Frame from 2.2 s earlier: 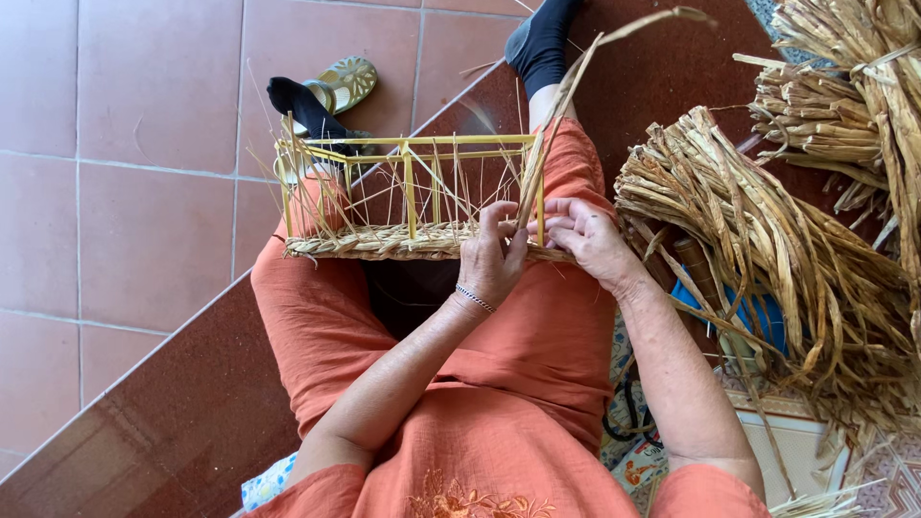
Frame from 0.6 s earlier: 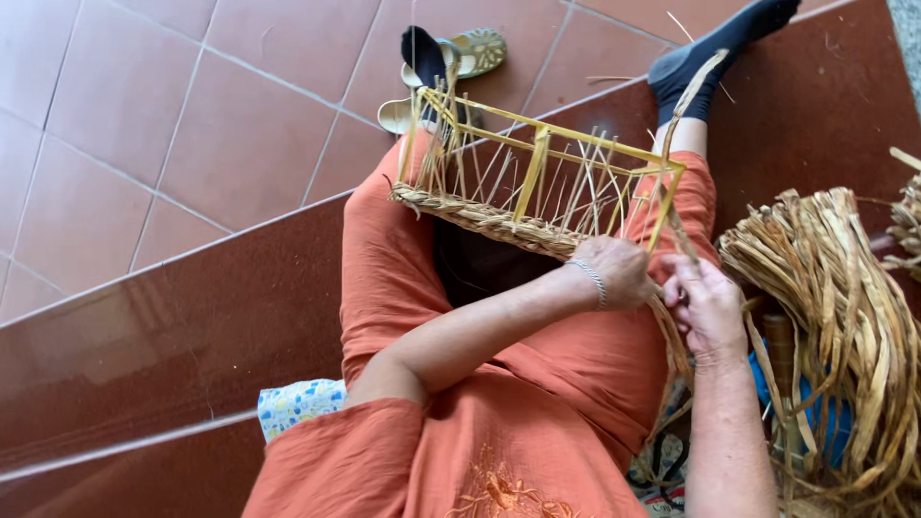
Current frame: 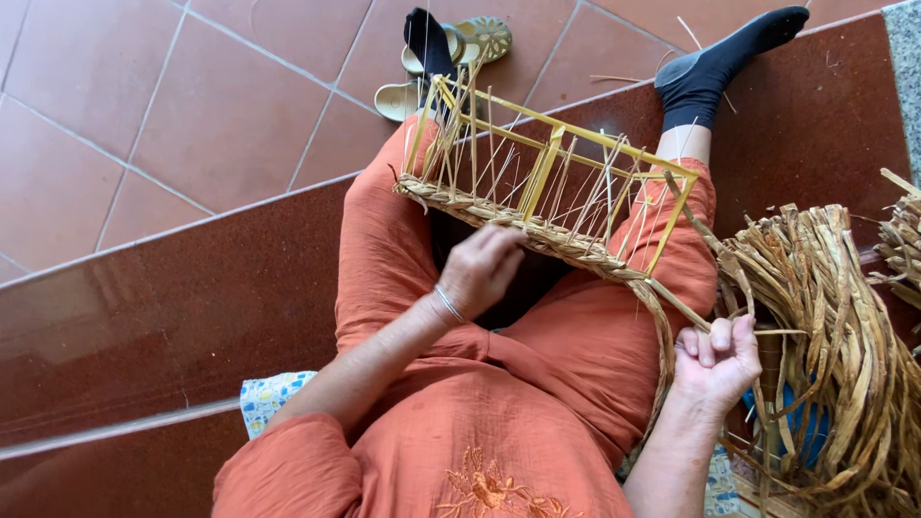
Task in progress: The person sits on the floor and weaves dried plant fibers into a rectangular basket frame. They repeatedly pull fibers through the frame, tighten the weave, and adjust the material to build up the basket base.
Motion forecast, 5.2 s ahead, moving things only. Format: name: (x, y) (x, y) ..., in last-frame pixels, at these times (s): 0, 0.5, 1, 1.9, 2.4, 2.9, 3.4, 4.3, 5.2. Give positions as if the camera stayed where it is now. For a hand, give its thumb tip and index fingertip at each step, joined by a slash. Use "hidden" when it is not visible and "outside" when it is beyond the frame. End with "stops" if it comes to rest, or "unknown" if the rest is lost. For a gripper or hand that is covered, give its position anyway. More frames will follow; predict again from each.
yellow rectangular basket frame with woven base: (541, 187) (524, 182) (521, 179) (522, 171) (525, 174) (535, 181) (535, 174) (539, 164) (564, 235)
long dried fiber weaving strands: (698, 319) (712, 321) (712, 321) (712, 321) (712, 321) (712, 321) (691, 313) (707, 282) (506, 310)
left hand: (522, 254)/(527, 240) (515, 250)/(513, 243) (495, 242)/(500, 233) (501, 237)/(513, 211) (505, 238)/(514, 222) (516, 277)/(525, 260) (630, 278)/(636, 267) (652, 217)/(627, 224) (453, 239)/(453, 247)
right hand: (753, 322)/(743, 329) (739, 360)/(741, 374) (521, 238)/(524, 222) (528, 226)/(534, 218) (521, 240)/(518, 227) (606, 318)/(603, 305) (658, 321)/(676, 309) (696, 260)/(690, 262) (497, 319)/(502, 302)

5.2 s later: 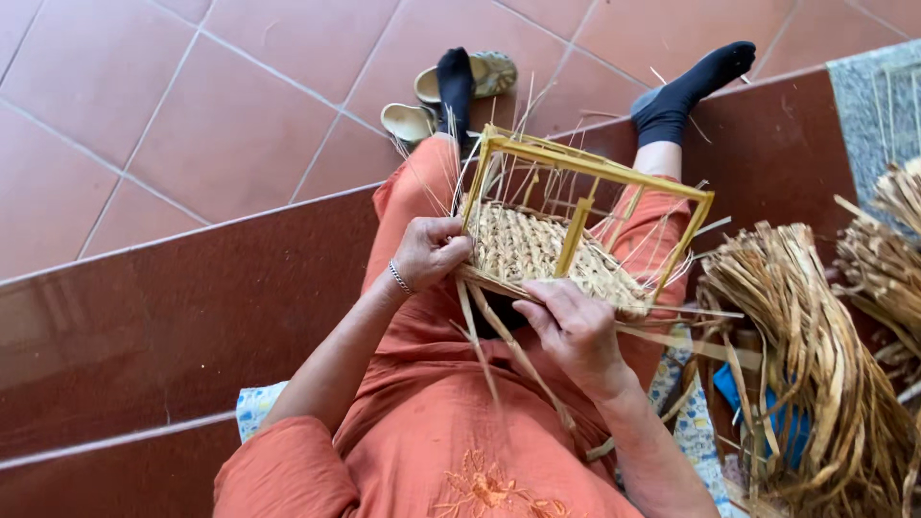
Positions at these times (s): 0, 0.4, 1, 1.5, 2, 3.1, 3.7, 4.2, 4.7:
yellow rectangular basket frame with woven base: (576, 230) (582, 209) (587, 202) (586, 197) (584, 201) (591, 202) (587, 201) (584, 199) (579, 192)
long dried fiber weaving strands: (525, 295) (542, 277) (668, 256) (660, 225) (553, 232) (553, 227) (511, 159) (513, 186) (512, 177)
left hand: (468, 235)/(467, 243) (482, 227)/(476, 223) (494, 271)/(509, 235) (506, 259)/(508, 247) (510, 273)/(515, 248) (504, 267)/(506, 227) (497, 236)/(489, 228) (475, 263)/(501, 204) (491, 255)/(495, 196)
right hand: (520, 301)/(527, 284) (542, 290)/(546, 269) (562, 248)/(544, 231) (515, 234)/(504, 211) (546, 232)/(548, 222) (548, 218)/(570, 208) (508, 265)/(519, 242) (513, 262)/(514, 255) (570, 264)/(579, 259)

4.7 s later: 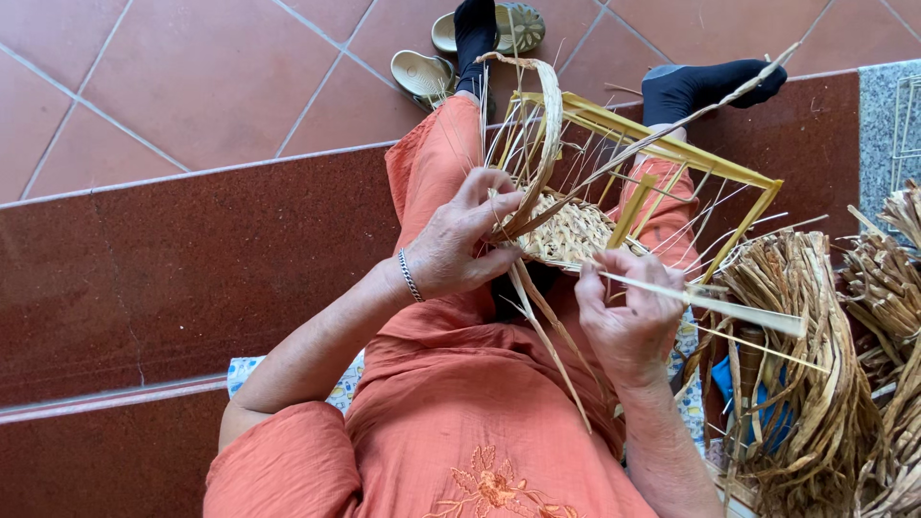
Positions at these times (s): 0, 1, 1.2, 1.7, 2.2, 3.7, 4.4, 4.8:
long dried fiber weaving strands: (544, 173) (542, 168) (547, 169) (547, 176) (548, 184) (597, 184) (641, 299) (535, 314)
left hand: (515, 257)/(530, 196) (523, 257)/(531, 221) (509, 247)/(537, 214) (496, 246)/(526, 207) (489, 250)/(517, 211) (521, 273)/(537, 247) (531, 243)/(526, 233) (544, 235)/(530, 229)
right hand: (594, 271)/(607, 268) (614, 220)/(603, 197) (642, 223)/(653, 205) (548, 262)/(554, 243) (525, 252)/(522, 230) (513, 274)/(516, 248) (556, 290)/(566, 274) (533, 324)/(539, 309)

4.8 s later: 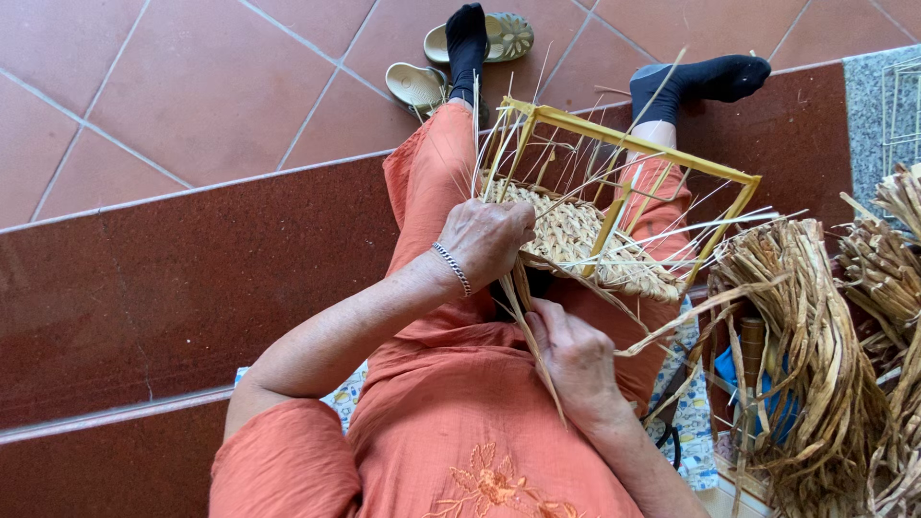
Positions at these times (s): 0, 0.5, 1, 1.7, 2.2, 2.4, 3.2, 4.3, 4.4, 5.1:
long dried fiber weaving strands: (530, 309) (528, 296) (534, 297) (527, 306) (544, 299) (548, 298) (567, 290) (555, 299) (558, 304) (583, 308)
left hand: (535, 234)/(522, 228) (523, 240)/(528, 225) (520, 229)/(531, 182) (537, 264)/(538, 261) (539, 244)/(549, 217) (541, 239)/(546, 225) (532, 284)/(559, 235) (538, 250)/(533, 242) (547, 240)/(543, 231) (548, 237)/(560, 220)
right hand: (527, 319)/(533, 304) (528, 305)/(543, 302) (551, 318)/(559, 301) (522, 316)/(524, 297) (549, 303)/(559, 248) (554, 299)/(563, 244) (570, 245)/(579, 236) (556, 268)/(579, 277) (566, 289)/(573, 280) (723, 282)/(729, 279)

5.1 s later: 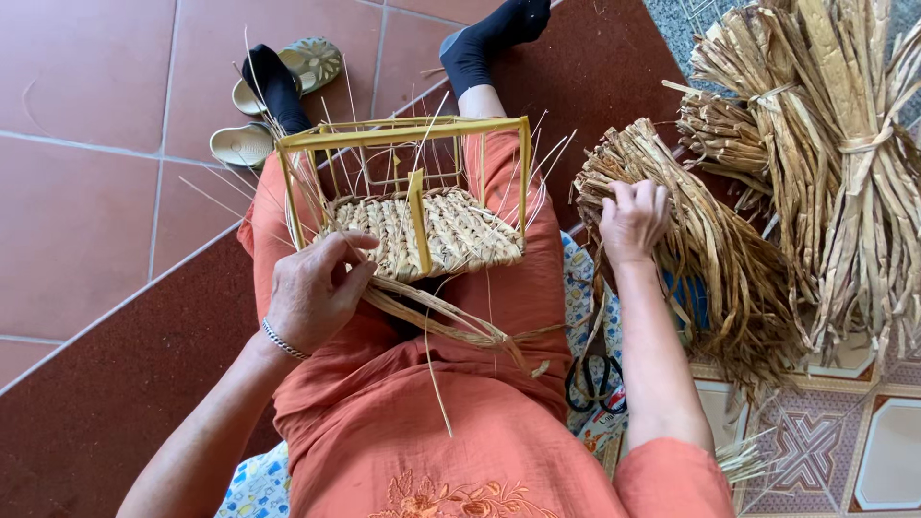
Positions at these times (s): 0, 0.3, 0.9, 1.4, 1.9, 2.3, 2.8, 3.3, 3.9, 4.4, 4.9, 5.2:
long dried fiber weaving strands: (439, 317) (445, 310) (448, 308) (452, 306) (443, 311) (387, 321) (377, 317) (415, 315) (448, 320) (432, 311) (435, 321) (453, 327)
single dried fiber strand: hidden hidden hidden (632, 147) (599, 239) (511, 259) (503, 261) (517, 252) (528, 246) stops
left hand: (371, 264)/(371, 244) (373, 271)/(370, 250) (369, 281)/(361, 272) (368, 286)/(360, 275) (368, 284)/(359, 280) (355, 320)/(352, 304) (364, 280)/(361, 264) (359, 271)/(363, 255) (374, 270)/(373, 266) (376, 270)/(375, 267) (375, 273)/(393, 262) (376, 275)/(395, 265)
right hand: (611, 193)/(614, 189) (602, 191)/(600, 190) (632, 175)/(634, 178) (625, 146)/(633, 150) (572, 242)/(574, 224) (390, 291)/(399, 289) (380, 299)/(370, 286) (424, 352)/(433, 342) (446, 270)/(442, 263) (456, 293)/(440, 293) (465, 316)/(454, 314) (511, 303)/(487, 292)

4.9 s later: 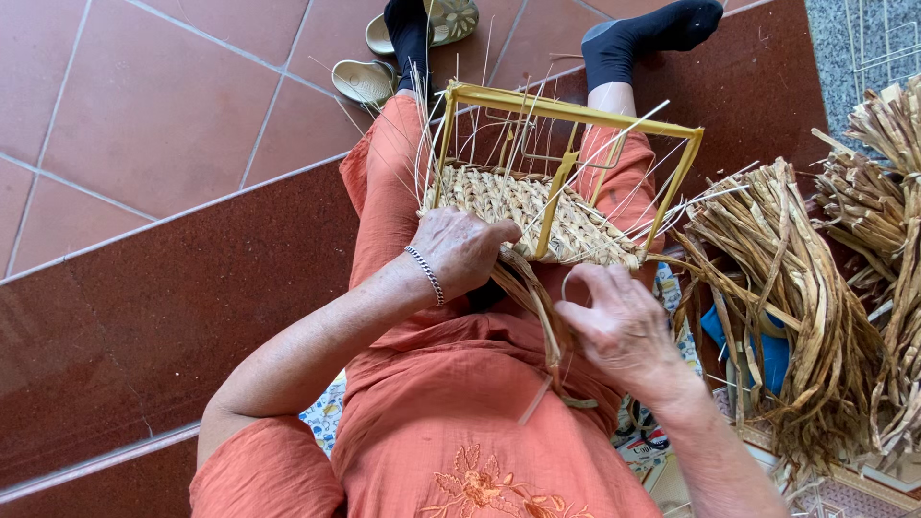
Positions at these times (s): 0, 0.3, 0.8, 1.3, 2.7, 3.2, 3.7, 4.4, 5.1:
long dried fiber weaving strands: (535, 305) (551, 317) (563, 340) (531, 341) (587, 328) (585, 324) (591, 327) (592, 322) (574, 267)
single dried fiber strand: (665, 259) (661, 261) (667, 257) (668, 257) (674, 264) (650, 203) (636, 219) (631, 259) (643, 260)
left hand: (494, 242)/(512, 237) (495, 244)/(513, 240) (495, 243)/(512, 240) (499, 244)/(509, 242) (497, 241)/(508, 242) (491, 241)/(503, 241) (490, 243)/(504, 241) (496, 239)/(502, 235) (492, 269)/(524, 250)
right hand: (571, 310)/(562, 305) (621, 313)/(605, 294) (607, 432)/(603, 426) (576, 325)/(565, 300) (706, 276)/(709, 257) (690, 205)/(685, 152) (653, 150)/(631, 145) (617, 481)/(626, 415) (566, 282)/(561, 253)

